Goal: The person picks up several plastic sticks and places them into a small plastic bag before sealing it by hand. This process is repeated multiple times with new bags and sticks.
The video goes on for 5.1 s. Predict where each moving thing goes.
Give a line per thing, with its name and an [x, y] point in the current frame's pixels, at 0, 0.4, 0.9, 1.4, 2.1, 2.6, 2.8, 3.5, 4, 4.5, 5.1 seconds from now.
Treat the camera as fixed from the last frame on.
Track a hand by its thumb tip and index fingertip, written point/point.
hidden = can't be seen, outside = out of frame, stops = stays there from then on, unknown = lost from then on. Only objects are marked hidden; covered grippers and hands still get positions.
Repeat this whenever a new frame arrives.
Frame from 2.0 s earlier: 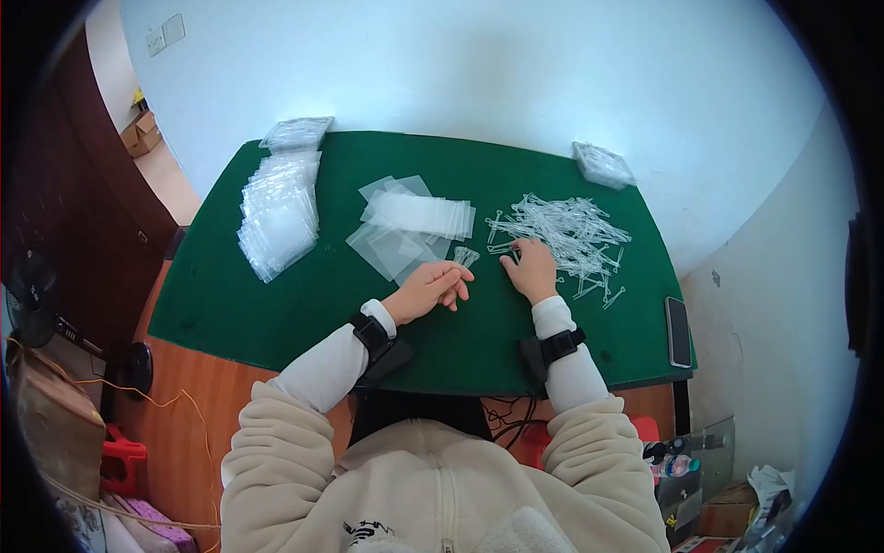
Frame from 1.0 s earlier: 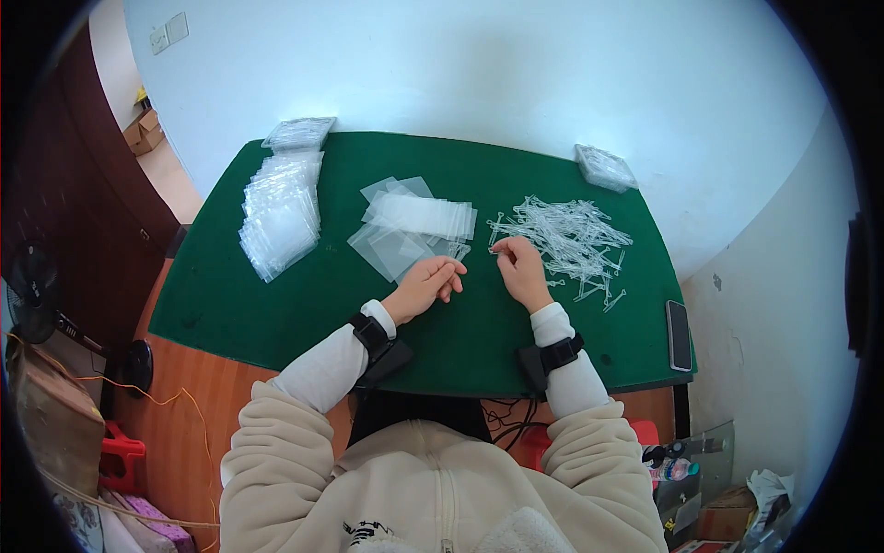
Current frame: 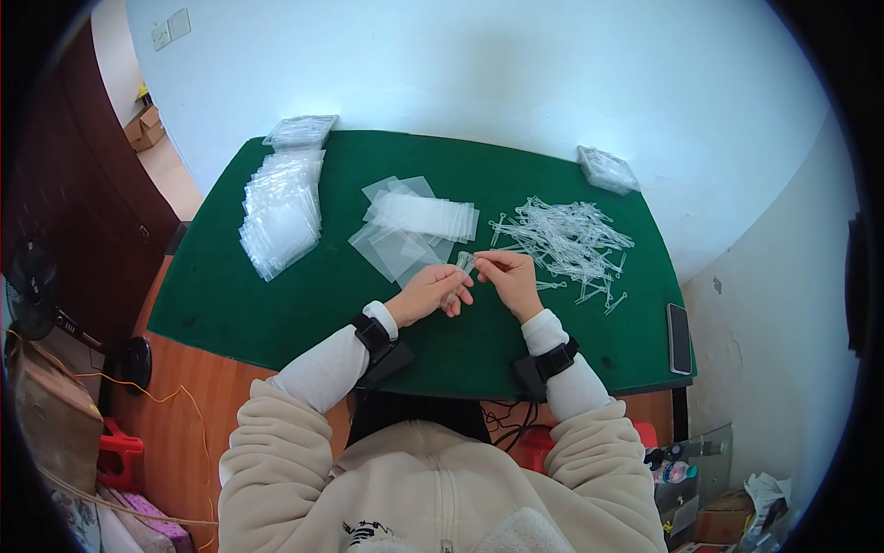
clear plastic stick: hidden hidden hidden hidden [508, 252] [493, 260] [487, 262] [456, 269] hidden hidden hidden
left hand: [461, 275]/[468, 286] [463, 276]/[472, 287] [464, 278]/[475, 287] [466, 283]/[474, 288] [465, 291]/[469, 296] [459, 278]/[467, 283] [459, 275]/[467, 280] [451, 259]/[464, 266] [441, 252]/[458, 256] [450, 265]/[461, 265] [462, 287]/[466, 287]
right hand: [479, 262]/[476, 255] [478, 263]/[473, 257] [480, 266]/[476, 261] [478, 270]/[474, 265] [509, 256]/[503, 249] [494, 263]/[495, 263] [485, 259]/[487, 260] [468, 270]/[474, 270] [458, 286]/[460, 275] [487, 262]/[491, 254] [507, 268]/[509, 269]

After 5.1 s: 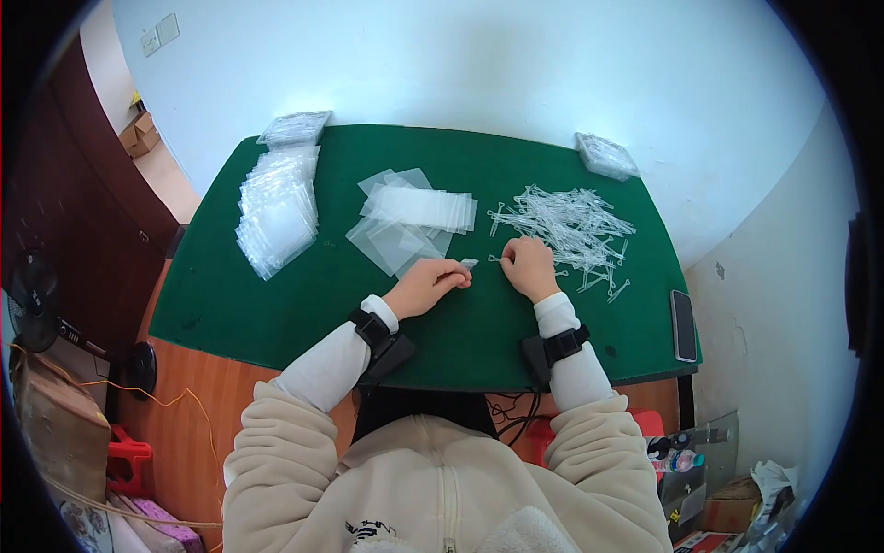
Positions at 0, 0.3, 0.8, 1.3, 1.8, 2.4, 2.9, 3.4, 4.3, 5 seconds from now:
bundle of clear plastic sticks: [460, 268] [450, 264] [454, 267] [461, 278] [459, 264] [461, 266] [460, 265] [459, 268] [438, 251] [395, 229]
clear plastic stick: [506, 260] [506, 257] [482, 265] [466, 275] hidden hidden hidden hidden hidden hidden
small clear zip bag: [396, 243] [396, 243] [396, 243] [396, 243] [396, 243] [396, 243] [396, 243] [396, 243] [396, 243] [453, 284]
left hand: [461, 279]/[466, 279] [455, 265]/[461, 266] [458, 264]/[466, 270] [464, 278]/[474, 283] [458, 275]/[468, 264] [460, 278]/[459, 273] [461, 279]/[457, 277] [459, 280]/[453, 277] [445, 252]/[445, 254] [383, 208]/[391, 207]
right hand: [507, 258]/[509, 259] [508, 257]/[509, 255] [489, 249]/[485, 238] [474, 259]/[473, 249] [464, 270]/[464, 262] [462, 272]/[464, 268] [463, 273]/[467, 270] [464, 274]/[468, 269] [455, 265]/[457, 253] [499, 295]/[482, 287]

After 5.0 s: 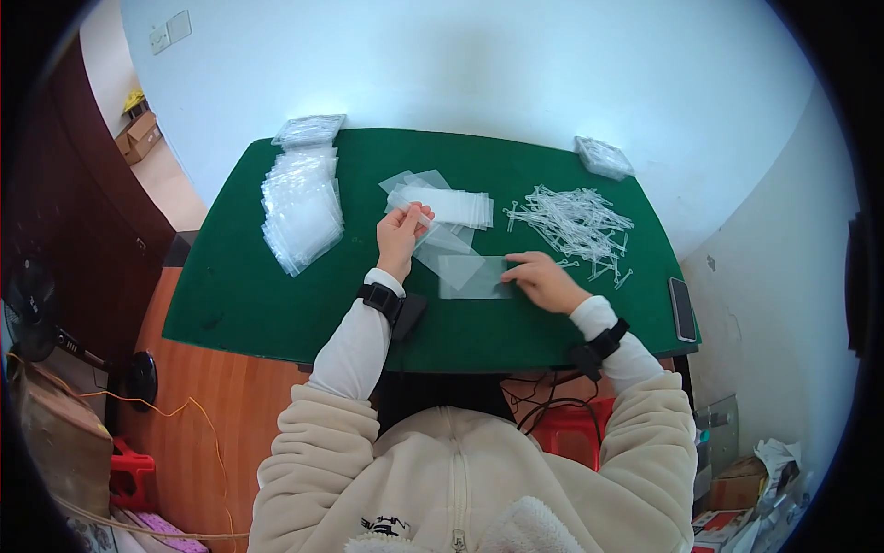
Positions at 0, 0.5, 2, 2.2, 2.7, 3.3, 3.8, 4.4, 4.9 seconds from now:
bundle of clear plastic sticks: [425, 224] [438, 233] [455, 234] [456, 232] [461, 238] [483, 280] [479, 282] [476, 287] [472, 292]
small clear zip bag: [477, 276] [486, 280] [484, 264] [478, 267] [478, 281] [468, 329] [471, 317] stops
left hand: [415, 205]/[421, 204] [432, 214]/[440, 217] [458, 228]/[467, 228] [457, 228]/[465, 229] [466, 237]/[473, 241] [491, 289]/[494, 294] [483, 273]/[486, 272] [472, 269]/[473, 265] [473, 288]/[464, 280]
right hand: [523, 283]/[507, 276] [480, 304]/[455, 253] [484, 256]/[500, 216] [491, 255]/[495, 224] [497, 240]/[498, 220] [485, 253]/[490, 260] [487, 252]/[490, 257] [482, 259]/[488, 262] [478, 269]/[482, 271]

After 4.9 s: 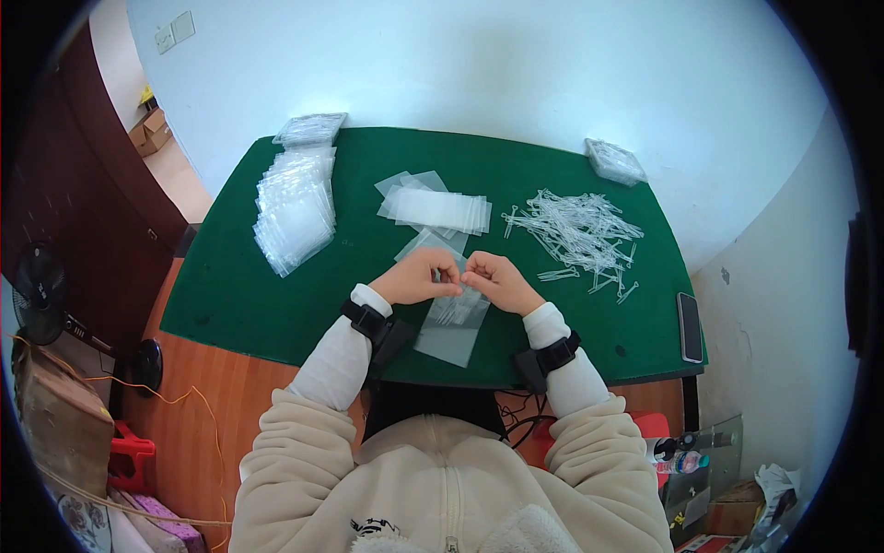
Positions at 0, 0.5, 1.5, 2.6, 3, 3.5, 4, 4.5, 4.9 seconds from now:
bundle of clear plastic sticks: [457, 301] [456, 284] [452, 267] [453, 244] [457, 241] [458, 246] [458, 244] [459, 252] [463, 254]
small clear zip bag: [453, 324] [459, 287] [452, 268] [453, 242] [457, 239] [458, 243] [458, 244] [458, 255] [461, 255]
left hand: [458, 298]/[449, 289] [455, 260]/[448, 256] [440, 243]/[438, 237] [423, 223]/[426, 228] [430, 228]/[432, 209] [434, 241]/[446, 217] [442, 244]/[430, 238] [437, 241]/[436, 233] [440, 238]/[441, 245]
right hand: [465, 278]/[470, 280] [504, 236]/[479, 250] [473, 262]/[476, 267] [486, 247]/[484, 254] [491, 243]/[486, 250] [488, 245]/[484, 236] [482, 252]/[480, 259] [486, 246]/[486, 257] [494, 240]/[493, 256]

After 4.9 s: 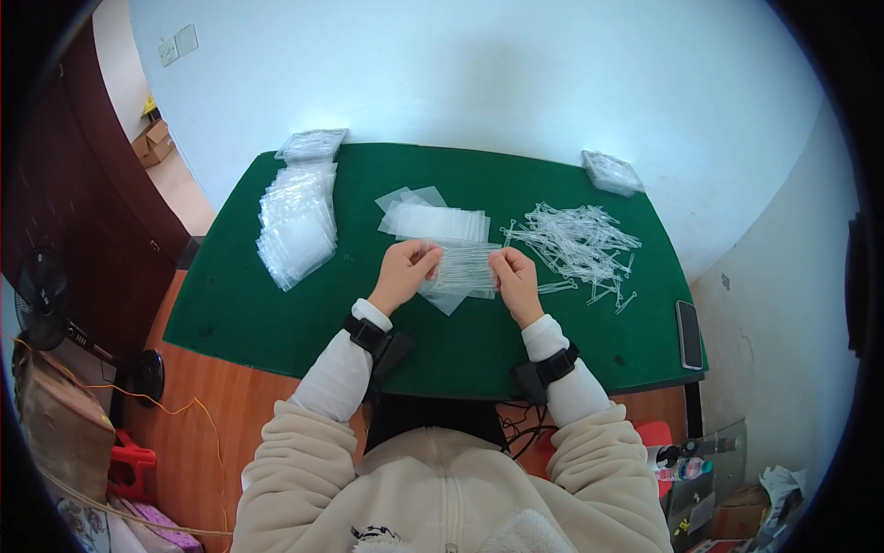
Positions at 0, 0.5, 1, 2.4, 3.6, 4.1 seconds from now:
bundle of clear plastic sticks: [461, 268] [456, 273] [461, 322] [463, 312] [452, 309] [456, 306]
small clear zip bag: [460, 270] [456, 275] [461, 322] [463, 311] [452, 307] [456, 304]
left hand: [439, 253]/[440, 260] [434, 247]/[431, 261] [462, 290]/[450, 295] [450, 284]/[444, 282] [455, 278]/[453, 277] [452, 274]/[447, 274]
right hand: [492, 254]/[491, 269] [500, 251]/[497, 265] [466, 282]/[466, 287] [476, 281]/[478, 281] [464, 279]/[466, 277] [473, 273]/[477, 274]

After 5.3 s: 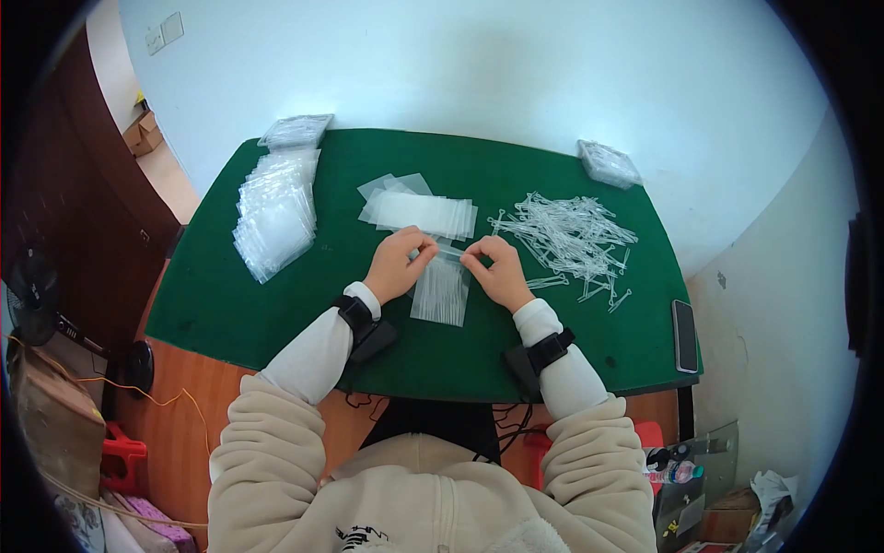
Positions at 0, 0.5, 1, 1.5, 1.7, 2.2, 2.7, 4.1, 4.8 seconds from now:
bundle of clear plastic sticks: [441, 290] [446, 288] [448, 304] [444, 265] [453, 258] [460, 256] [450, 252] [277, 250] [282, 228]
small clear zip bag: [441, 288] [446, 285] [448, 303] [444, 267] [453, 259] [460, 256] [450, 252] [277, 250] [282, 228]
left hand: [434, 250]/[430, 251] [434, 252]/[430, 252] [446, 271]/[444, 266] [424, 237]/[426, 236] [427, 239]/[428, 232] [431, 244]/[438, 230] [426, 243]/[424, 246] [263, 268]/[248, 263] [278, 262]/[271, 204]
right hand: [464, 261]/[469, 259] [469, 258]/[473, 258] [462, 265]/[463, 265] [469, 255]/[471, 260] [483, 243]/[481, 249] [492, 236]/[486, 241] [486, 246]/[476, 248] [483, 246]/[486, 246] [525, 242]/[553, 229]

